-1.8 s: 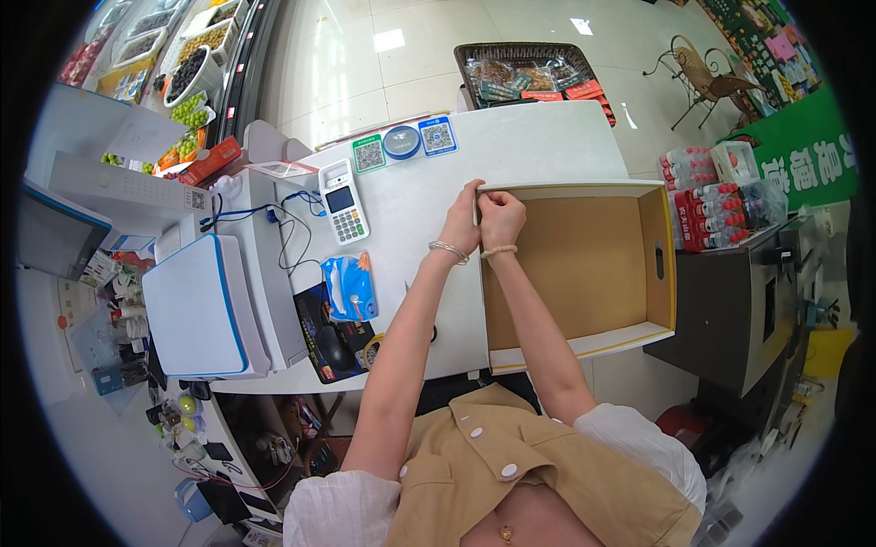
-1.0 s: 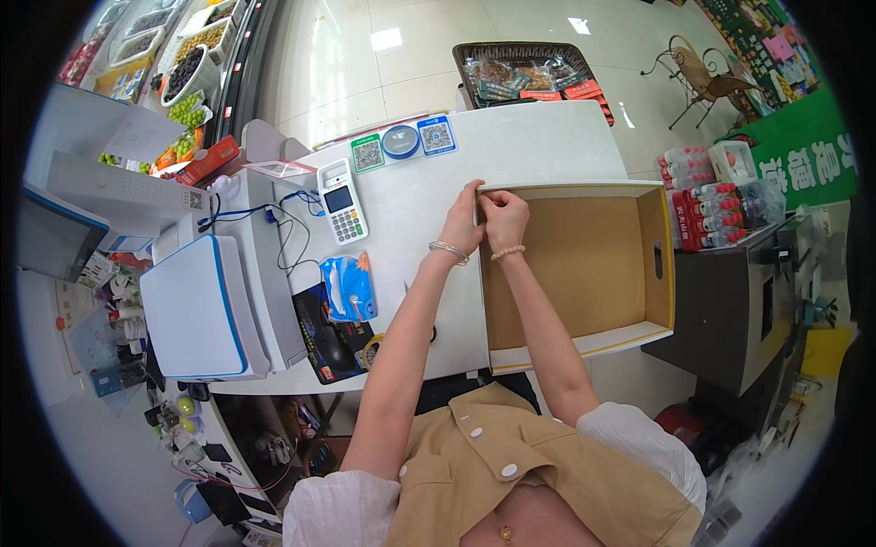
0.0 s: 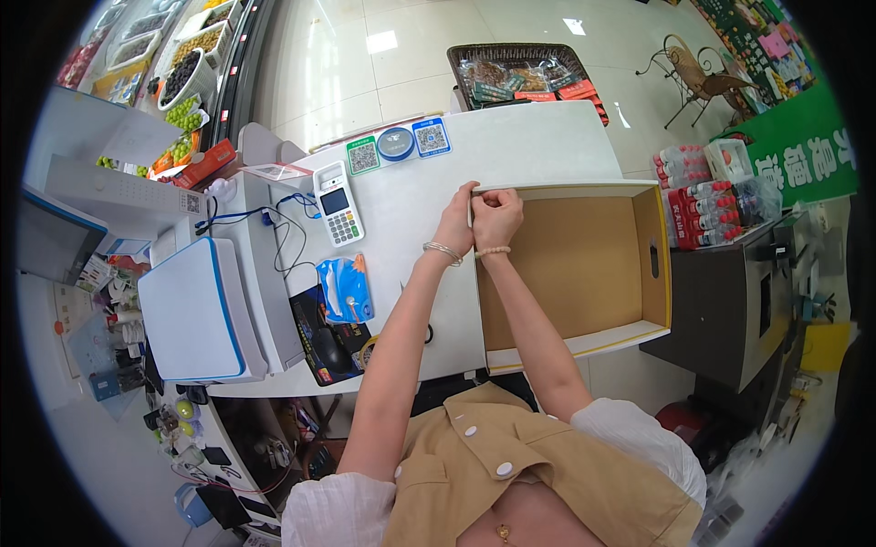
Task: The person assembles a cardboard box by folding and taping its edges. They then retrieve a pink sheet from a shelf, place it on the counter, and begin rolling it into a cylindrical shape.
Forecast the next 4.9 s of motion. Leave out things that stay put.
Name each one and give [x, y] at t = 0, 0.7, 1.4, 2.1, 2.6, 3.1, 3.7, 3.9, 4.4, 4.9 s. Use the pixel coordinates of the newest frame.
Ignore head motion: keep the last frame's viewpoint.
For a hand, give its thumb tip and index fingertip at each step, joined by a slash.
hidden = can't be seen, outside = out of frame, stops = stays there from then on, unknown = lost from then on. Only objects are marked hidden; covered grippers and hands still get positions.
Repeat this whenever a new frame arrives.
yellow tape backing strip: hidden hidden [476, 197] [471, 197] [471, 198] [584, 208] [630, 207] stops
left hand: [481, 221]/[476, 183] [473, 214]/[472, 180] [461, 190]/[463, 188] [454, 196]/[461, 180] [463, 193]/[463, 182] [459, 190]/[457, 184] [465, 205]/[463, 170] [460, 215]/[463, 179] [454, 208]/[457, 191] [455, 205]/[455, 190]
right hand: [478, 198]/[481, 204] [480, 196]/[483, 199] [472, 196]/[476, 199] [470, 197]/[474, 201] [470, 198]/[475, 203] [612, 222]/[616, 227] [587, 330]/[585, 314] [500, 220]/[497, 206] [479, 211]/[485, 212] [472, 207]/[475, 208]

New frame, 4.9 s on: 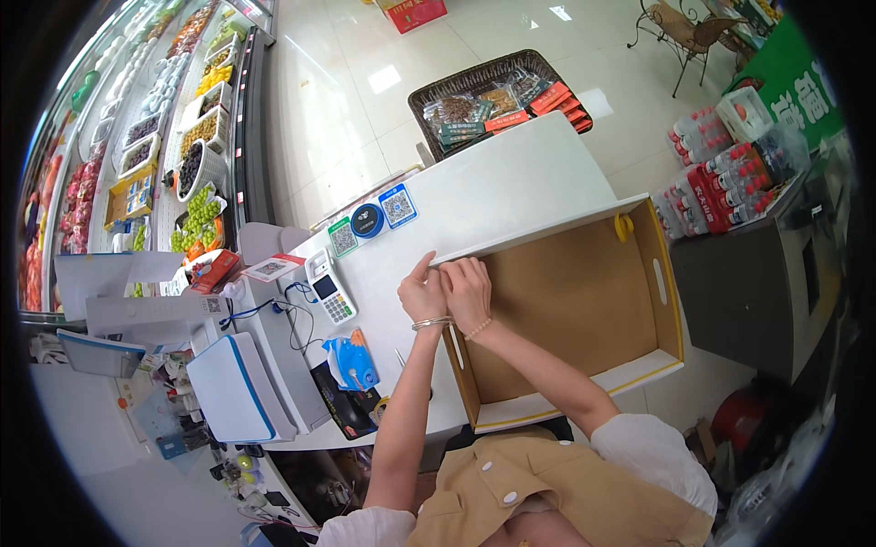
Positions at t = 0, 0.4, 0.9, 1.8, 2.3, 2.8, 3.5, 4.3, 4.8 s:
open cardboard box: [558, 315] [558, 315] [556, 313] [557, 312] [556, 311] [554, 312] [556, 296] [550, 299] [545, 310]
yellow tape backing strip: [623, 226] [623, 226] [623, 226] [623, 226] [623, 226] [614, 222] [582, 318] [550, 370] hidden
yellow tape backing strip: [554, 413] [554, 413] [554, 413] [554, 413] [554, 413] [554, 413] [554, 413] [554, 413] [581, 363]
left hand: [431, 271]/[431, 254] [429, 270]/[429, 252] [429, 269]/[429, 251] [431, 258]/[433, 246] [429, 268]/[406, 242] [528, 239]/[541, 206] [583, 253]/[571, 240] [598, 314]/[595, 309] [603, 369]/[604, 360]
right hand: [444, 272]/[446, 272] [444, 270]/[447, 268] [444, 264]/[449, 270] [452, 260]/[450, 253] [484, 256]/[474, 240] [605, 222]/[622, 214] [554, 347]/[556, 352] [645, 309]/[645, 302] [529, 308]/[539, 334]

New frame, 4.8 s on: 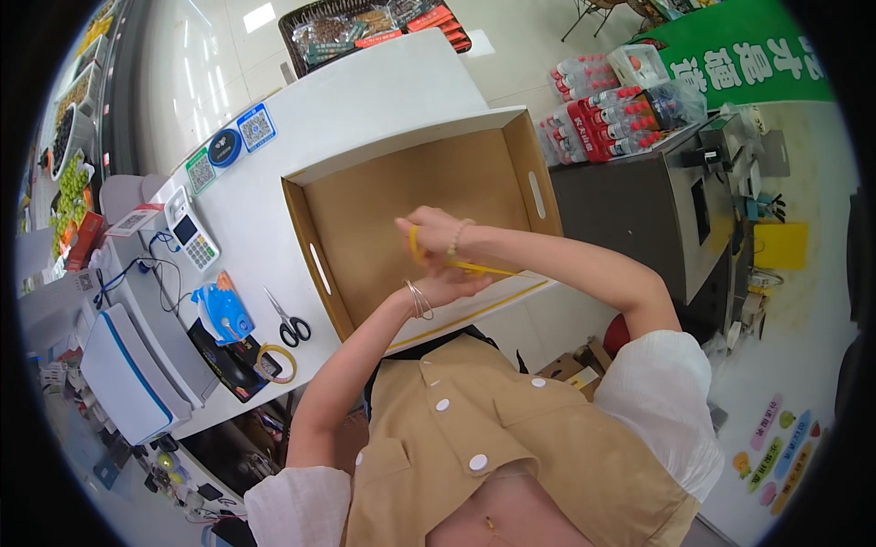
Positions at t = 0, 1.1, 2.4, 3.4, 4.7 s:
open cardboard box: [416, 227] [409, 231] [408, 197] stops
yellow tape backing strip: hidden [325, 216] [325, 216] [393, 146] [487, 441]
yellow tape backing strip: [465, 265] [285, 201] [411, 110] [463, 201] [637, 396]
left hand: [487, 282]/[487, 274] [277, 129]/[312, 145] [326, 290]/[290, 277] [373, 247]/[336, 191] [512, 275]/[511, 254]
right hand: [399, 222]/[413, 250] [317, 307]/[343, 327] [461, 87]/[443, 80] [345, 145]/[349, 152] [616, 313]/[621, 302]

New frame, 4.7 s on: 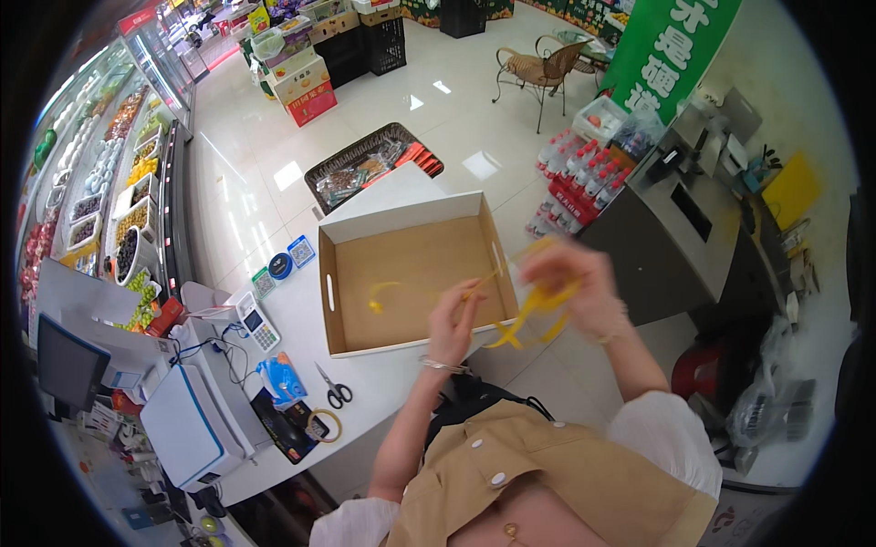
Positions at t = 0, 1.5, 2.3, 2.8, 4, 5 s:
open cardboard box: [413, 273] [413, 273] [419, 286] [413, 302] stops
left hand: [482, 303]/[478, 289] [477, 449]/[474, 447] [504, 469]/[505, 465] [507, 504]/[508, 502] [458, 506]/[459, 502] [416, 407]/[420, 407]
right hand: [539, 286]/[529, 271] [688, 189]/[687, 195] [443, 327]/[440, 320] [431, 295]/[433, 289] [475, 422]/[472, 429] [378, 318]/[366, 322]

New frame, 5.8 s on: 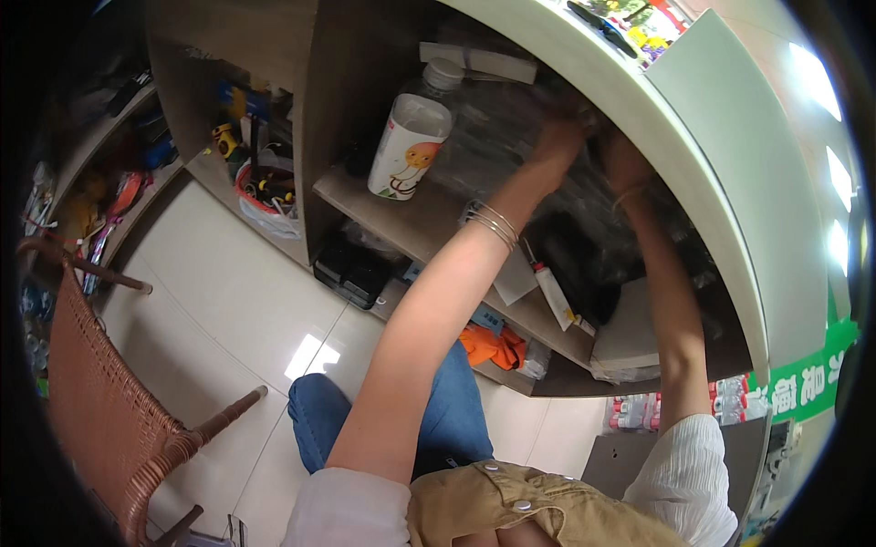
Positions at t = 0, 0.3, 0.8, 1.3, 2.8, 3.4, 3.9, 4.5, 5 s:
pink sheets in clear plastic sleeve: [561, 96] [512, 61] [581, 120] [559, 192] [300, 494] [291, 491] [289, 483] [294, 492] [204, 517]
clear plastic container: hidden hidden hidden [647, 301] [562, 207] [585, 226] hidden hidden hidden
left hand: [579, 124]/[584, 118] [543, 94]/[541, 88] [532, 3]/[596, 23] [537, 133]/[547, 112] [287, 469]/[256, 427] [286, 470]/[256, 427] [288, 466]/[259, 424] [295, 482]/[262, 438] outside/[117, 442]
right hand: [605, 138]/[621, 121] [655, 151]/[665, 145] [666, 184]/[675, 184] [656, 263]/[654, 255] [594, 193]/[582, 193] [651, 206]/[638, 200] [683, 166]/[678, 163] [648, 150]/[647, 151] [432, 284]/[428, 275]

